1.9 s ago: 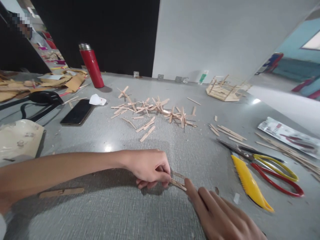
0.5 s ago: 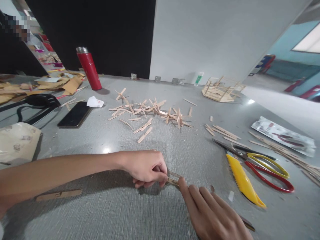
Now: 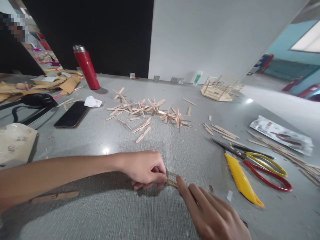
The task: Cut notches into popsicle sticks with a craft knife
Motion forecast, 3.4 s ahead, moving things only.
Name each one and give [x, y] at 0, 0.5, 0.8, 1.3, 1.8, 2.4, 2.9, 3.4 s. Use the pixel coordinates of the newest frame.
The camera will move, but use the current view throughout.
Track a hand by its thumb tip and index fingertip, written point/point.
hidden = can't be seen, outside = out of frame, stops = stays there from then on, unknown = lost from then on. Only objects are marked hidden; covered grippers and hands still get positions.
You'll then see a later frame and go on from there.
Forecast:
notched popsicle stick: [171, 183] [171, 182] [171, 184] [173, 186] [177, 192] [172, 184] stops
right hand: [200, 202]/[179, 180] [200, 204]/[179, 180] [200, 208]/[178, 180] [208, 212]/[176, 184] [195, 193]/[178, 193] [201, 198]/[177, 178] [200, 203]/[178, 179] [203, 205]/[180, 180]

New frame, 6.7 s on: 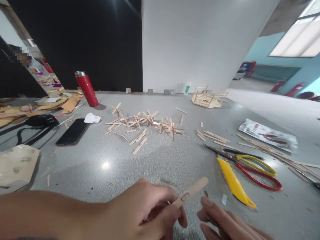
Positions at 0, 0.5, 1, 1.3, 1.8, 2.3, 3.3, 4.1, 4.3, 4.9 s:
notched popsicle stick: [186, 196] [190, 217] [180, 182] [181, 184] [183, 187] [167, 177] [167, 182] [169, 180] [169, 182] [177, 174]
slim gold craft knife: hidden hidden [214, 183] [197, 193] [196, 194] [194, 175] [174, 187] [175, 184] [175, 186] [185, 186]
left hand: [190, 214]/[176, 234] [201, 225]/outside [184, 192]/[186, 211] [184, 195]/[188, 211] [188, 202]/[189, 221] [167, 185]/[158, 198] [163, 187]/[156, 200] [170, 185]/[155, 198] [167, 185]/[155, 198] [178, 180]/[173, 203]

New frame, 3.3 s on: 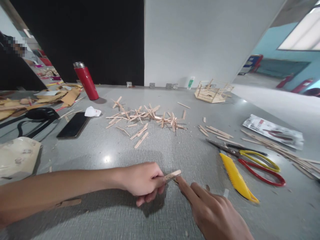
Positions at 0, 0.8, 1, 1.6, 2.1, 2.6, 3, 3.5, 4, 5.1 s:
notched popsicle stick: [169, 177] [171, 175] [172, 176] [180, 169] [183, 173] [186, 189] [188, 193] [192, 205] [190, 197] [172, 185]
slim gold craft knife: [177, 181] [177, 179] [178, 180] [188, 180] [189, 182] [202, 188] [207, 186] [207, 189] [207, 193] [176, 187]
left hand: [165, 181]/[158, 194] [172, 180]/[157, 191] [169, 179]/[158, 191] [182, 175]/[176, 197] [183, 179]/[178, 203] [194, 196]/[182, 223] [196, 205]/[187, 232] [201, 224]/outside [195, 206]/[184, 236] [169, 187]/[162, 197]
right hand: [203, 201]/[178, 178] [185, 182]/[172, 185] [179, 179]/[176, 195] [185, 180]/[179, 195] [188, 181]/[180, 198] [179, 194]/[185, 196] [188, 182]/[194, 208] unknown

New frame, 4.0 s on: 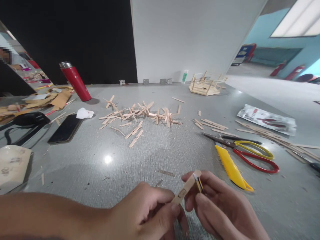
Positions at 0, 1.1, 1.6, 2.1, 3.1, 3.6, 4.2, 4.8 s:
notched popsicle stick: [183, 193] [168, 181] [168, 183] [169, 181] [168, 182] [168, 184] stops
slim gold craft knife: [200, 187] [172, 183] [173, 184] [178, 183] [172, 184] [172, 185] [174, 186] [178, 186]
left hand: [187, 203]/[178, 232] [165, 183]/[158, 194] [167, 186]/[158, 195] [166, 184]/[159, 194] [165, 184]/[158, 194] [161, 185]/[158, 195] [163, 185]/[158, 197] [167, 188]/[158, 196]
right hand: [194, 187]/[182, 187] [198, 196]/[176, 180] [198, 196]/[178, 182] [207, 196]/[182, 182] [202, 198]/[179, 185] [193, 193]/[175, 182] [198, 197]/[177, 183] [205, 195]/[182, 184]

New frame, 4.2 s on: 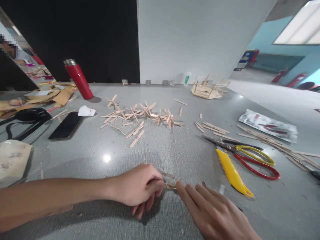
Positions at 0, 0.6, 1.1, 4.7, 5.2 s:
notched popsicle stick: [170, 187] [169, 187] [170, 187] [162, 186] [164, 187]
slim gold craft knife: [174, 189] [178, 189] [178, 188] [193, 169] [193, 169]
left hand: [163, 187]/[158, 199] [167, 190]/[157, 198] [164, 189]/[157, 197] [162, 184]/[150, 182] [160, 183]/[150, 182]
right hand: [198, 200]/[177, 185] [205, 198]/[182, 186] [205, 201]/[183, 188] unknown

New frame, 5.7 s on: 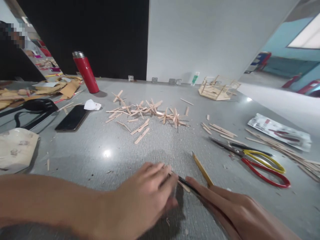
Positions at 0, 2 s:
left hand: [174, 195]/[178, 178] [180, 219]/[184, 184]
right hand: [214, 203]/[190, 180] [223, 214]/[185, 181]

